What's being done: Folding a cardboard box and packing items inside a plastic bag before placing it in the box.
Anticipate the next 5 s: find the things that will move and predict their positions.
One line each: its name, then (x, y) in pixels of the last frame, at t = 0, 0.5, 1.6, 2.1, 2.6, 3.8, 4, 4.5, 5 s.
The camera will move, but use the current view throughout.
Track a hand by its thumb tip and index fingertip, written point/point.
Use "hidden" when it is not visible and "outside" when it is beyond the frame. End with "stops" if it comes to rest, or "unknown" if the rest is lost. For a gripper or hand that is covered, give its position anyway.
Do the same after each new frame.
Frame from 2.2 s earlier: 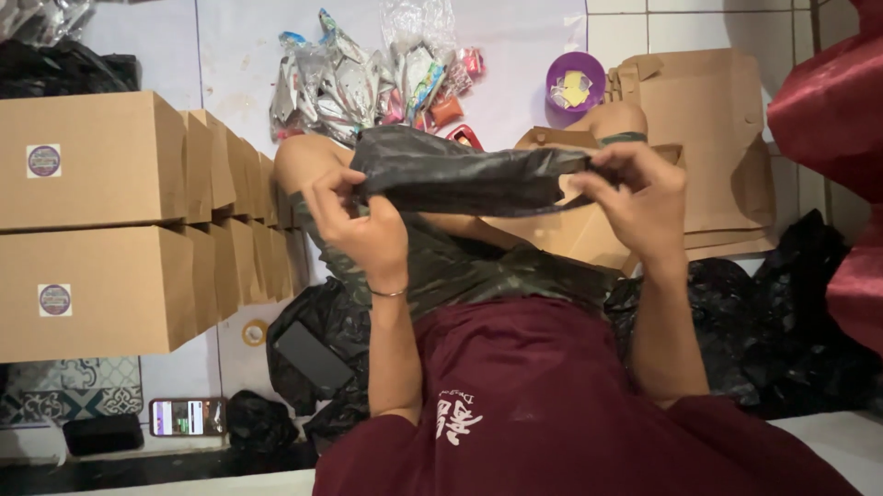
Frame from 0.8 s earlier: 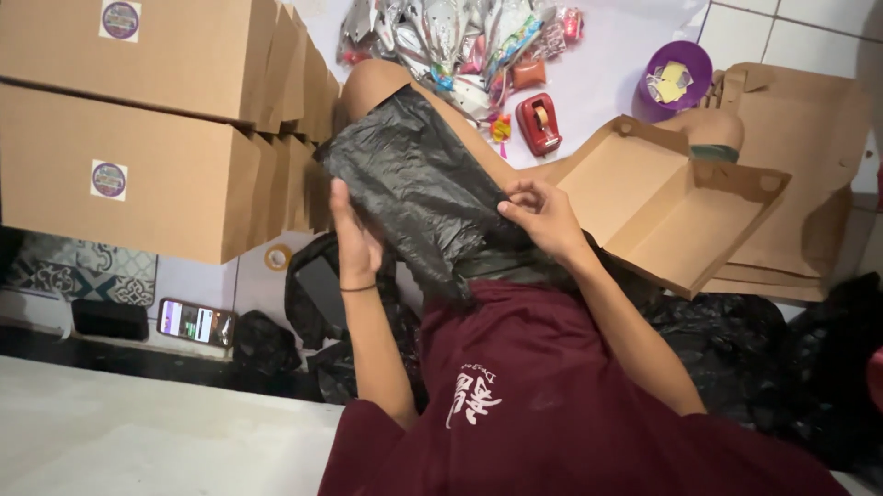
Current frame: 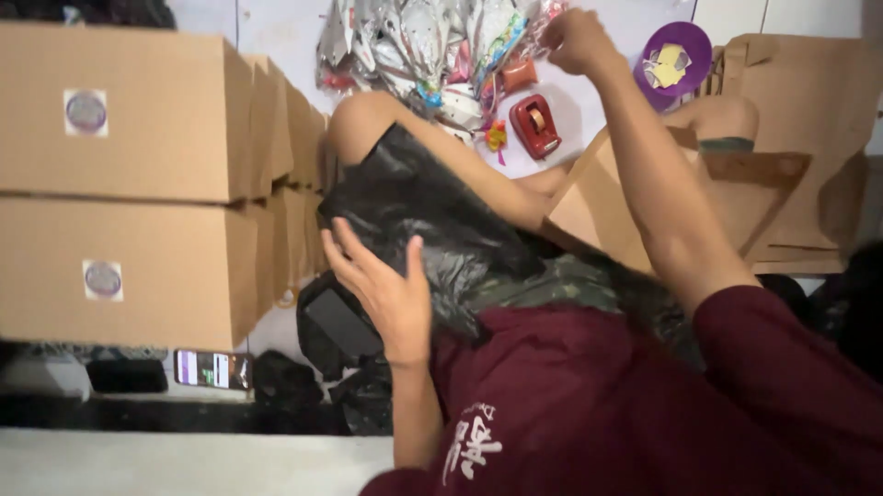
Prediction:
black plastic bag: (425, 223) outside stops
toy plane in clear packet: (494, 39) (512, 56) outside (537, 148) (541, 174) (602, 185) (607, 189) (609, 203) (582, 226)
left hand: (422, 240)/(346, 221) (458, 222)/(431, 194) (551, 248)/(530, 195) (548, 278)/(489, 218) (556, 302)/(490, 254) (629, 323)/(590, 269) (658, 332)/(623, 280) (664, 326)/(637, 252) (612, 294)/(604, 248)
right hand: (554, 58)/(545, 42) (493, 71)/(540, 63) (611, 85)/outside (560, 320)/(753, 215) (637, 325)/(771, 249) (662, 302)/(676, 280) (664, 304)/(679, 282) (660, 303)/(675, 279) (635, 298)/(647, 276)

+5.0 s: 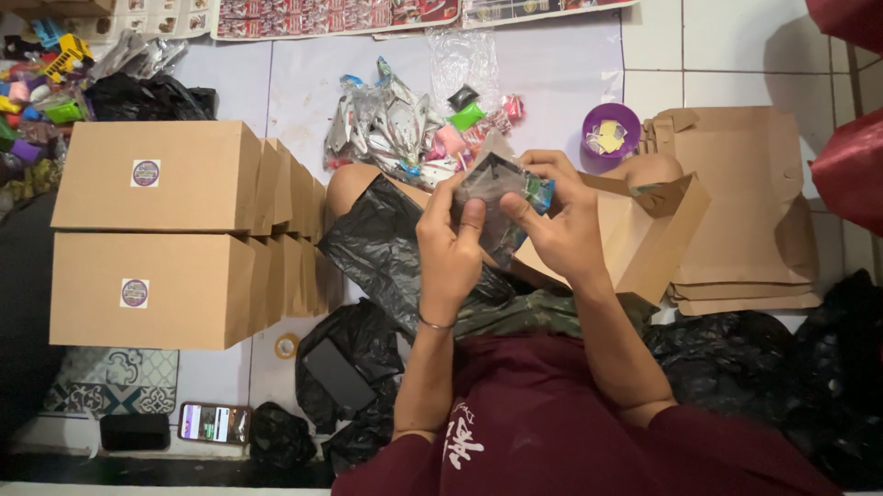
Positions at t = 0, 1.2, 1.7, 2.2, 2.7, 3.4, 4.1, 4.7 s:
black plastic bag: (384, 248) (384, 248) (384, 248) (376, 247) (368, 241) (378, 203) (451, 166) (502, 140)
toy plane in clear packet: (499, 196) (493, 196) (475, 219) (501, 300) (473, 310) (482, 277) (519, 233) (489, 248)
left hand: (483, 199)/(479, 174) (480, 221)/(446, 157) (455, 253)/(369, 190) (444, 330)/(374, 281) (407, 313)/(361, 256) (431, 286)/(405, 233) (490, 250)/(484, 214) (429, 209)/(405, 159)
right hand: (498, 197)/(509, 186) (508, 199)/(541, 163) (516, 235)/(520, 187) (524, 302)/(528, 272) (491, 310)/(496, 289) (495, 274)/(492, 269) (529, 233)/(529, 222) (525, 255)/(514, 248)

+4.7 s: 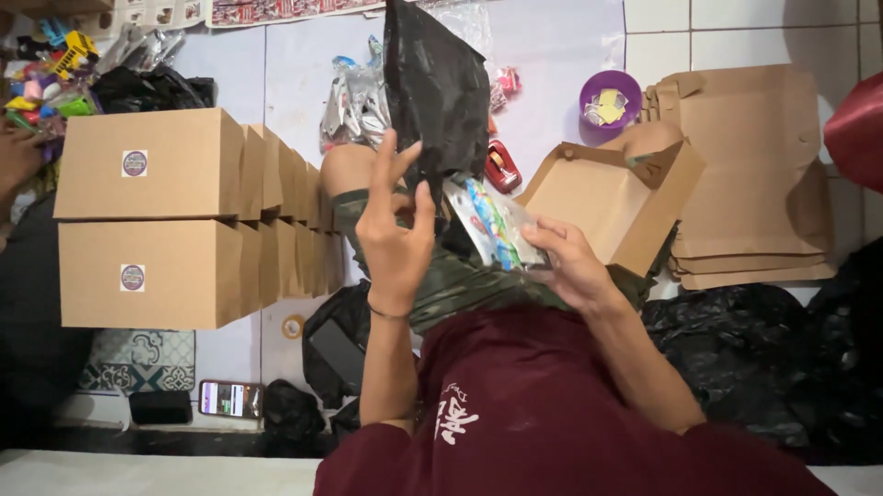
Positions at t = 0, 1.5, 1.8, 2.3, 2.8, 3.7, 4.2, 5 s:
black plastic bag: (436, 94) (546, 111) (541, 114) (534, 119) (542, 129) (541, 139) (497, 126) (475, 155)
left hand: (415, 182)/(382, 131) (466, 219)/(442, 177) (435, 113)/(472, 98) (485, 123)/(462, 97) (533, 182)/(489, 119) (524, 199)/(499, 151) (498, 175)/(462, 137) (507, 205)/(472, 156)
right hand: (525, 228)/(516, 222) (546, 191)/(557, 173) (545, 193)/(553, 174) (582, 201)/(586, 183) (593, 214)/(592, 196) (556, 237)/(544, 217) (554, 256)/(533, 238) (480, 174)/(507, 181)

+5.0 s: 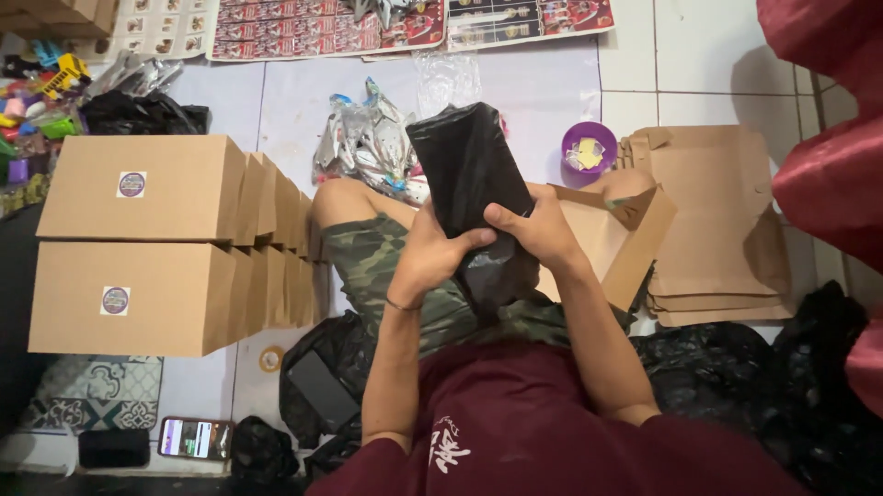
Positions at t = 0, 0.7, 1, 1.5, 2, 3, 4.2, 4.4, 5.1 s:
black plastic bag: (475, 190) (496, 170) (506, 158) (517, 153) (502, 168) (493, 157) (552, 315) (532, 350) (524, 276)
left hand: (502, 237)/(470, 191) (478, 198)/(435, 153) (480, 154)/(459, 144) (510, 251)/(517, 247) (471, 219)/(485, 214) (450, 212)/(449, 206) (536, 279)/(520, 235) (534, 308)/(529, 268) (515, 274)/(517, 250)
right hand: (477, 208)/(501, 216) (493, 192)/(503, 198) (499, 185)/(504, 190) (515, 166)/(518, 174) (496, 193)/(498, 193) (498, 190)/(497, 182) (541, 277)/(526, 272) (552, 311)/(517, 310) (531, 295)/(544, 259)

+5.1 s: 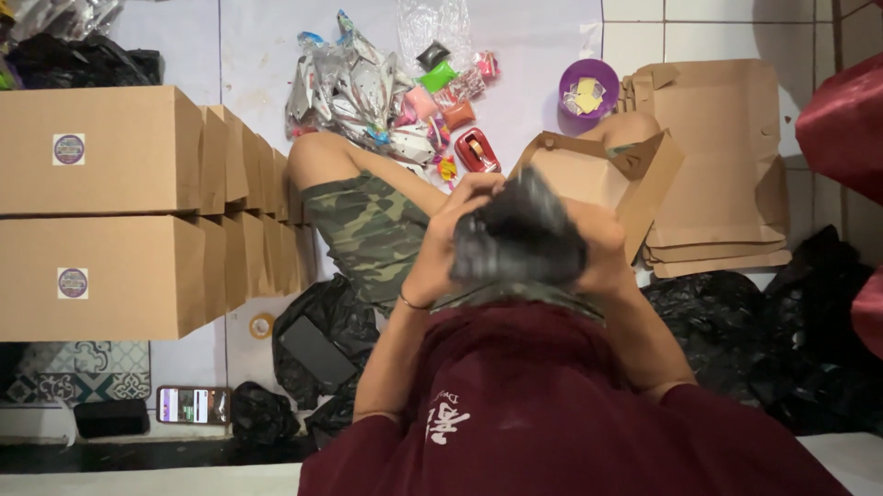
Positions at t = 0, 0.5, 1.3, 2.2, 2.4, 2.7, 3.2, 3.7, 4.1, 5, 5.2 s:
black plastic bag: (519, 237) (504, 138) (504, 152) (609, 157) (650, 179) (622, 220) (590, 226) (509, 201) (479, 193) (472, 203) (488, 193)
open cardboard mailer box: (600, 186) (600, 186) (600, 186) (587, 212) (590, 206) (569, 208) (566, 203) (485, 221) (449, 214) (442, 203) (466, 185)
left hand: (509, 235)/(511, 209) (536, 192)/(500, 121) (494, 164)/(483, 127) (540, 181)/(525, 180) (524, 197)/(521, 177) (485, 209)/(492, 187) (476, 174)/(531, 180) (414, 203)/(456, 195) (384, 223)/(418, 210) (444, 203)/(456, 192) (459, 194)/(466, 183)
right hand: (526, 256)/(540, 217) (498, 193)/(512, 192) (491, 190)/(510, 125) (609, 163)/(608, 160) (650, 181)/(652, 178) (624, 216)/(627, 215) (583, 224)/(587, 222) (500, 224)/(505, 207) (477, 211)/(502, 170) (468, 218)/(526, 150) (481, 205)/(540, 140)

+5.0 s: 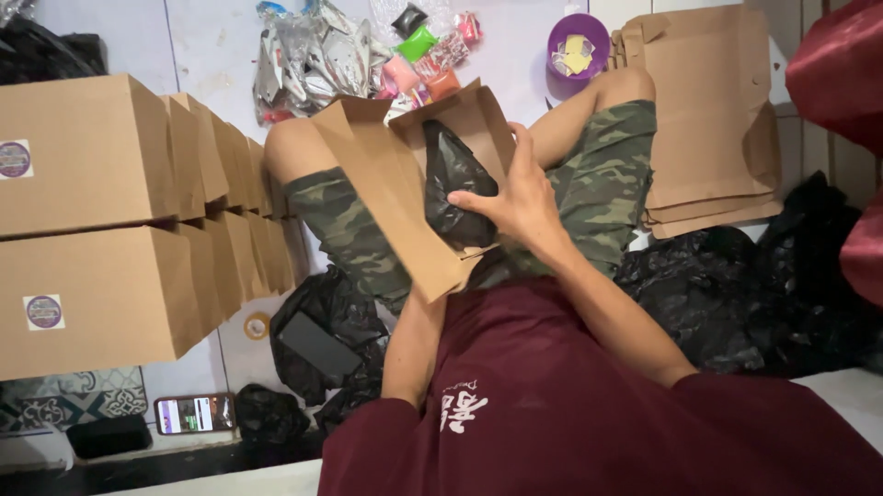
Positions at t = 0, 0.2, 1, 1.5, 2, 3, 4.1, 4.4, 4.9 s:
black plastic bag: (457, 186) (473, 174) (519, 138) (479, 147) (470, 147) (496, 140) (460, 154) (466, 153) (482, 152)
open cardboard mailer box: (425, 186) (449, 165) (503, 119) (454, 118) (449, 116) (471, 111) (417, 126) (420, 124) (441, 119)
left hand: (427, 186)/(439, 172) (442, 175)/(449, 162) (511, 215)/(454, 146) (450, 192)/(439, 177) (439, 185)/(434, 172) (472, 186)/(448, 157) (430, 192)/(414, 166) (434, 190)/(409, 161) (456, 174)/(441, 144)
right hand: (454, 203)/(511, 124) (467, 188)/(525, 113) (506, 143)/(577, 103) (463, 150)/(521, 86) (459, 149)/(509, 92) (476, 139)/(591, 79) (573, 68)/(578, 60) (590, 31)/(599, 39) (507, 140)/(513, 142)

